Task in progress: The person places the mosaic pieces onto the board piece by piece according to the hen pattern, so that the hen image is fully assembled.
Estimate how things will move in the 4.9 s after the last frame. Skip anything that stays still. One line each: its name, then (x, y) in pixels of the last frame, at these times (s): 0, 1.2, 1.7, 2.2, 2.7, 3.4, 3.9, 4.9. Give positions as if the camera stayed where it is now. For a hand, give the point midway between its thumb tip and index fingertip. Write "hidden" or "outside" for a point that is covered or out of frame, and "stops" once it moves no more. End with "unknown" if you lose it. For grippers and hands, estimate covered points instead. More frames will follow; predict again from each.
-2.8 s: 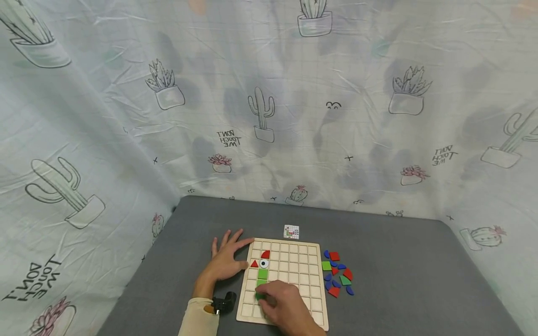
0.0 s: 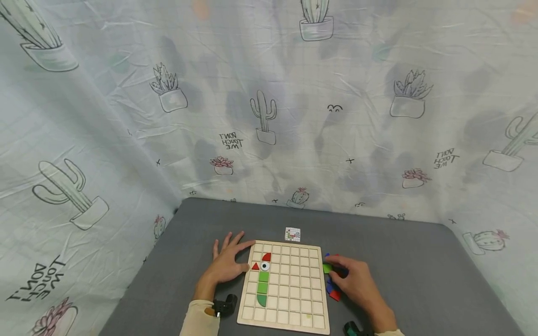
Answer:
light green square tile: (327, 269) (323, 284) (297, 300) (277, 303) (272, 301) stops
green quarter-circle tile: (346, 283) (346, 283) (346, 283) (346, 283) (346, 283) (346, 283) (353, 291) (366, 307)
right hand: (325, 269) (322, 284) (296, 303) (276, 306) (268, 305) (293, 291) (342, 290) (368, 312)

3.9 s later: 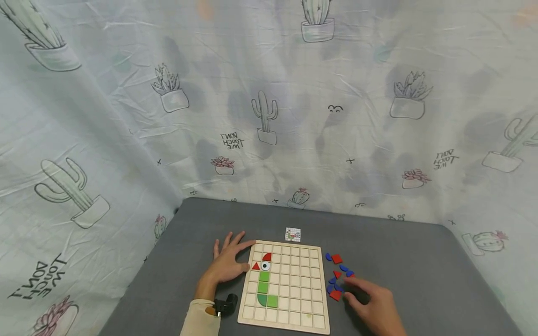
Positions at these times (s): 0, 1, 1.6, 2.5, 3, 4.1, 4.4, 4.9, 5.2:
green quarter-circle tile: (353, 292) (366, 307) (359, 305) (353, 306) (317, 301) (283, 301) stops
right hand: (342, 290) (368, 312) (358, 307) (347, 306) (311, 302) (276, 304) (276, 303) (278, 302) (302, 291)

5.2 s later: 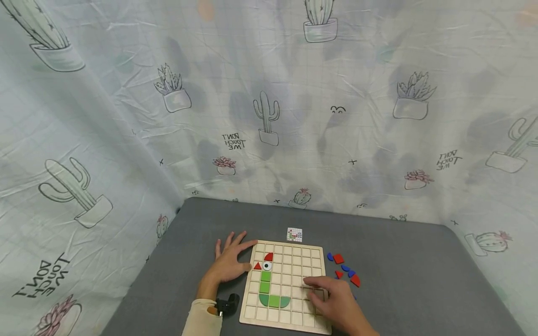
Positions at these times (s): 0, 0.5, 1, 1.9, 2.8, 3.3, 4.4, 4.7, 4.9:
red quarter-circle tile: (356, 280) hidden hidden (370, 305) (369, 306) (343, 297) (276, 288) stops
right hand: (303, 292) (347, 285) (361, 292) (372, 310) (366, 309) (340, 300) (271, 292) stops

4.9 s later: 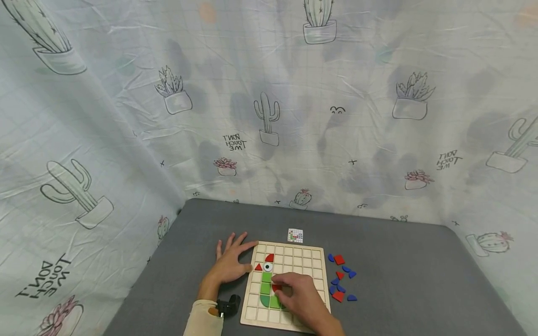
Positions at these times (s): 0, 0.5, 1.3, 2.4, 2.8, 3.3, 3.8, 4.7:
red square tile: (340, 260) (340, 260) hidden (339, 259) (334, 266) (311, 281) (291, 291) (287, 290)
right hand: (270, 290) (276, 286) (333, 257) (339, 258) (335, 266) (311, 281) (289, 292) (290, 290)

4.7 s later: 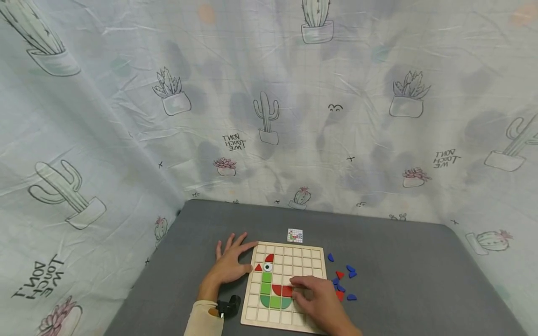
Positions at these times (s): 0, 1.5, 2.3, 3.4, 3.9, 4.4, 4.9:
red quarter-circle tile: (340, 296) (352, 314) (347, 311) (318, 300) (295, 293) stops
right hand: (290, 290) (354, 325) (343, 315) (309, 302) (289, 296) (290, 294) (296, 289)

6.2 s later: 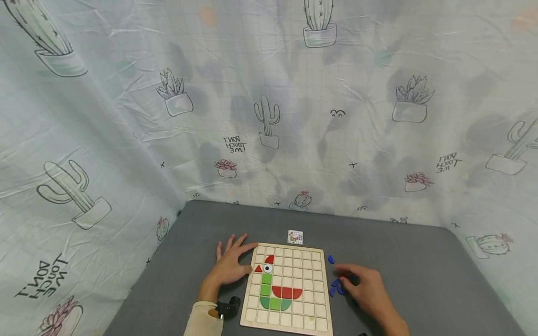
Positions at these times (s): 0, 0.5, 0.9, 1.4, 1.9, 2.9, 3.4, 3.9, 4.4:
red triangle tile: (341, 276) (320, 288) (291, 303) (272, 315) (272, 319) stops
blue semicircle tile: (355, 302) (355, 302) (355, 302) (355, 302) (355, 302) (356, 302) (356, 302) (341, 300) (337, 295)
right hand: (335, 276) (315, 287) (284, 306) (264, 319) (263, 325) (328, 311) (354, 310) (339, 307) (333, 301)

